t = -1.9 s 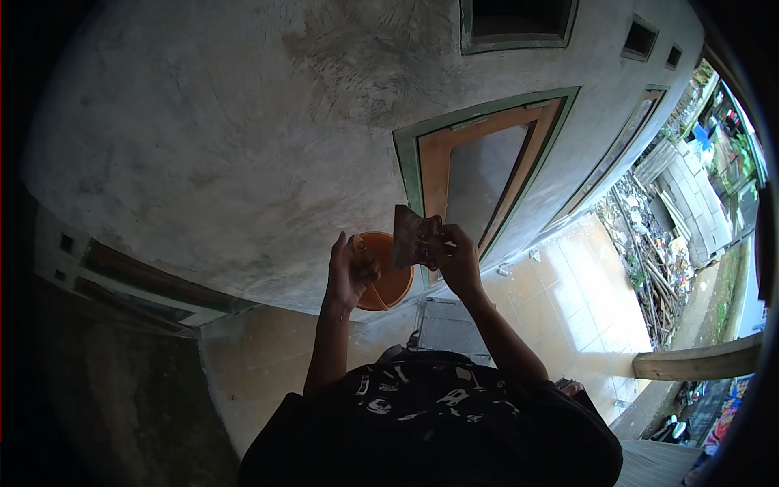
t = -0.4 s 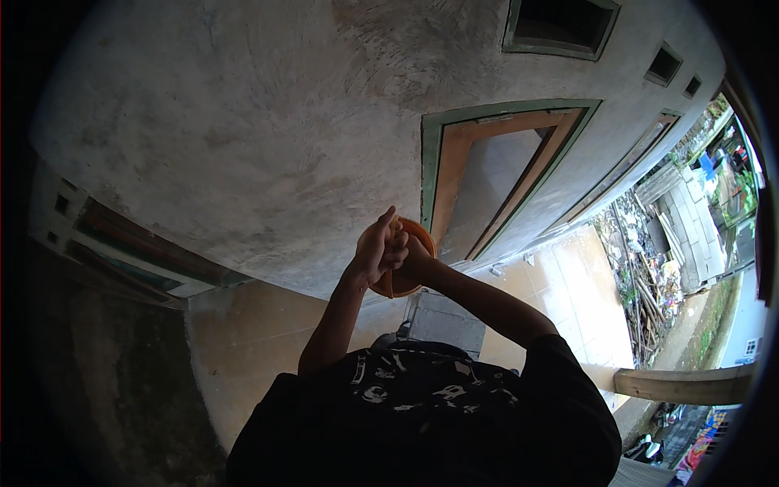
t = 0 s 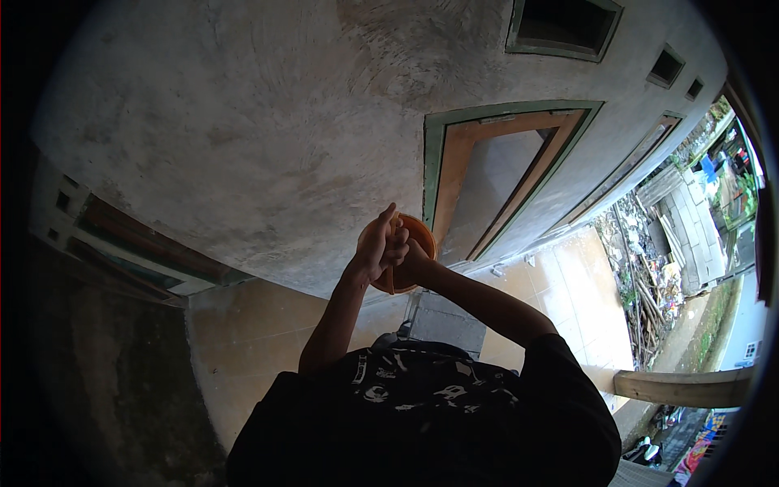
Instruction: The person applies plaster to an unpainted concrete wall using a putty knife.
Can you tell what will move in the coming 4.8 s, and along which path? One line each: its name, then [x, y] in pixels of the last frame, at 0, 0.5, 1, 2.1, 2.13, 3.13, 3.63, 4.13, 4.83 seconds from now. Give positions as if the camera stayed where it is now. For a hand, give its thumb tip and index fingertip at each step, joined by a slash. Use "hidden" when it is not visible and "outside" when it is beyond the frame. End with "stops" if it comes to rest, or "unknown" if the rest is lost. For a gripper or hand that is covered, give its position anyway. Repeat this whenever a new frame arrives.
orange plastic bucket: [398, 254] [396, 253] [392, 251] [388, 240] [389, 241] [393, 247] [394, 250] [392, 259] [408, 257]
wide putty knife: hidden hidden hidden [433, 226] [429, 233] [429, 242] [497, 169] [533, 84] [536, 115]
left hand: [391, 206]/[400, 223] [389, 205]/[399, 223] [381, 196]/[391, 216] [367, 191]/[378, 209] [366, 191]/[379, 210] [367, 198]/[381, 216] [360, 202]/[375, 222] [352, 211]/[368, 232] [362, 208]/[379, 229]
right hand: [387, 269]/[389, 264] [389, 265]/[389, 257] [397, 247]/[403, 245] [452, 250]/[451, 247] [450, 252]/[451, 250] [439, 264]/[446, 261] [515, 190]/[505, 190] [543, 104]/[529, 105] [544, 127]/[540, 127]

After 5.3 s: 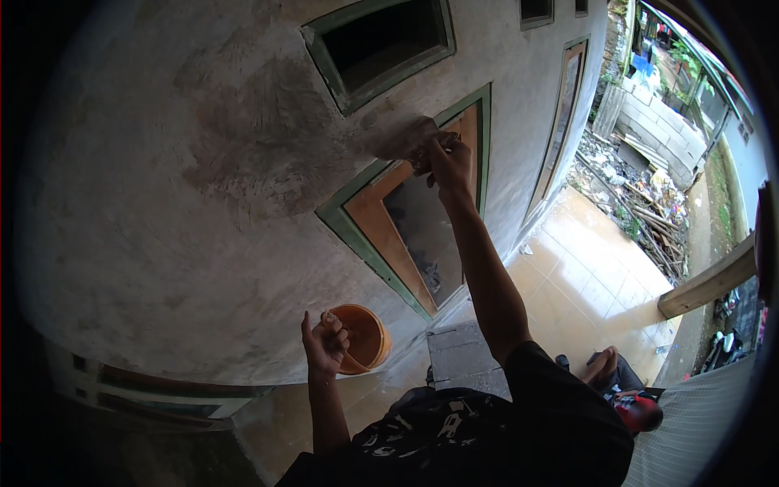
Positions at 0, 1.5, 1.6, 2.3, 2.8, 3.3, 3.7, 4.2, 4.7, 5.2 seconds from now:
wide putty knife: [409, 141] [406, 150] [411, 145] [380, 129] [386, 155] [370, 156] [373, 117] [413, 175] [404, 125] [411, 107]
right hand: [429, 138]/[424, 147] [422, 146]/[421, 152] [416, 135]/[414, 144] [397, 144]/[391, 146] [400, 166]/[398, 172] [386, 135]/[381, 149] [393, 120]/[384, 129] [425, 181]/[423, 183] [424, 99]/[418, 108] [428, 112]/[424, 119]

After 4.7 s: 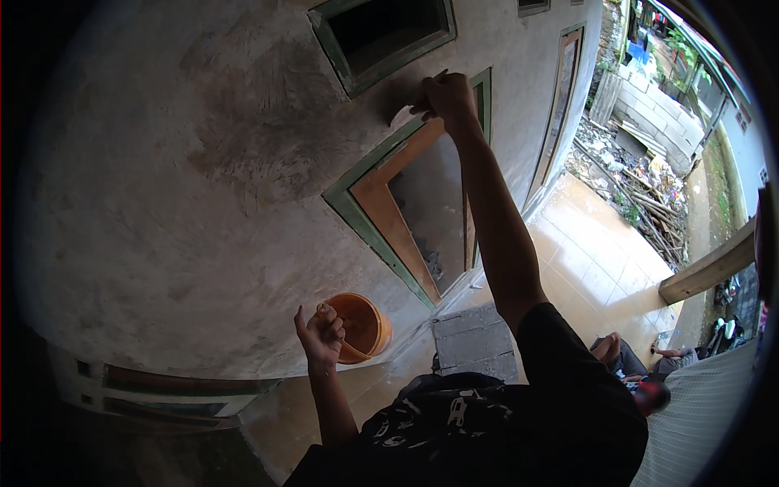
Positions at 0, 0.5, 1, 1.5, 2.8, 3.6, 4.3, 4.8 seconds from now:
wide putty knife: [408, 110] [414, 92] [441, 127] [389, 89] [396, 96] [399, 109] [348, 135] [414, 94]
left hand: [301, 306]/[321, 315] [301, 306]/[323, 312] [298, 310]/[319, 317] [300, 308]/[322, 316] [292, 315]/[315, 322] [289, 316]/[311, 322] [297, 302]/[318, 309] [299, 306]/[322, 314]
right hand: [427, 84]/[421, 92] [432, 96]/[427, 103] [452, 125]/[448, 129] [411, 70]/[404, 82] [392, 124]/[394, 115] [424, 111]/[423, 105] [355, 161]/[356, 155] [433, 100]/[435, 103]

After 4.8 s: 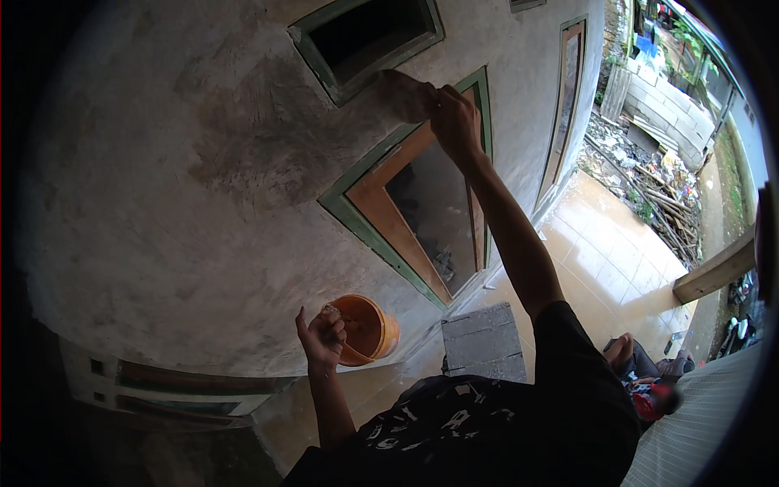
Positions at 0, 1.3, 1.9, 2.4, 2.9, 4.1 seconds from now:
wide putty knife: [407, 96] [448, 74] [289, 244] [373, 275] [364, 324] hidden
right hand: [426, 101]/[428, 104] [452, 87]/[451, 89] [312, 251]/[311, 241] [393, 273]/[392, 270] [372, 320]/[378, 317] [363, 314]/[357, 318]

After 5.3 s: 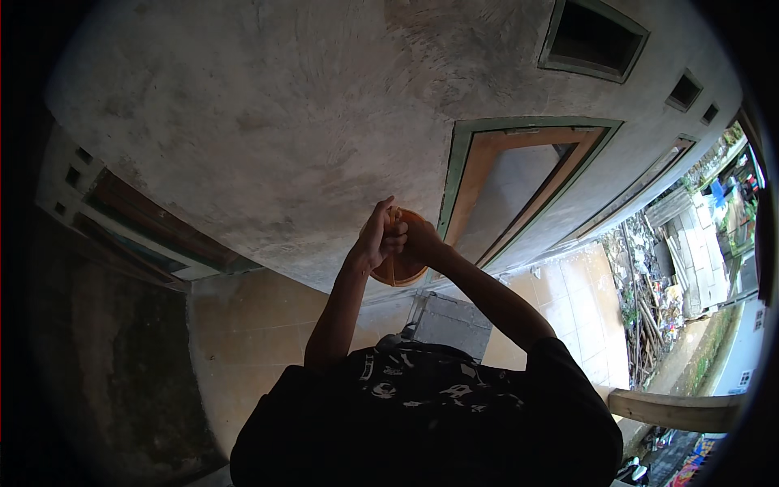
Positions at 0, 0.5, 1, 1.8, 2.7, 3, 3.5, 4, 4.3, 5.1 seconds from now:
orange plastic bucket: [398, 248] [406, 242] [407, 243] [401, 253] [382, 256] [383, 252] [397, 256] [382, 249] [378, 244] [386, 253]
wide putty knife: hidden [419, 241] [471, 232] hidden hidden hidden hidden hidden hidden hidden
left hand: [390, 197]/[398, 217] [391, 190]/[402, 208] [388, 197]/[397, 216] [372, 203]/[382, 224] [351, 209]/[365, 228] [356, 206]/[369, 227] [364, 207]/[377, 229] [350, 202]/[366, 222] [346, 197]/[362, 217] [352, 202]/[366, 223]
right hand: [391, 243]/[389, 237] [437, 245]/[436, 237] [492, 243]/[483, 248] [666, 3]/outside unknown

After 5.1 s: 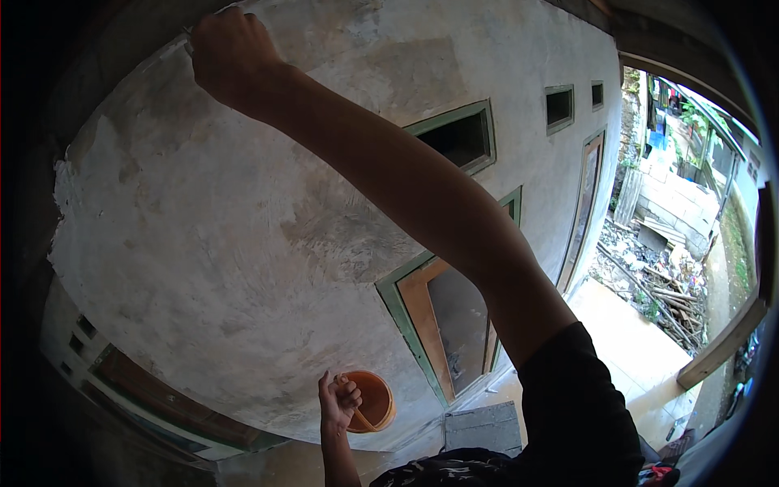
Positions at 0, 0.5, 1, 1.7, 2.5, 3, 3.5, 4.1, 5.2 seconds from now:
wide putty knife: [398, 12] [395, 12] [392, 16] [387, 21] [341, 8] [286, 52] [271, 52] [253, 53] [198, 59]
right hand: [202, 62]/[207, 53] outside [294, 12]/[297, 16] outside/[418, 8] [309, 27]/[311, 29] [297, 29]/[311, 30] outside [274, 25]/[281, 27] [197, 47]/[212, 43]

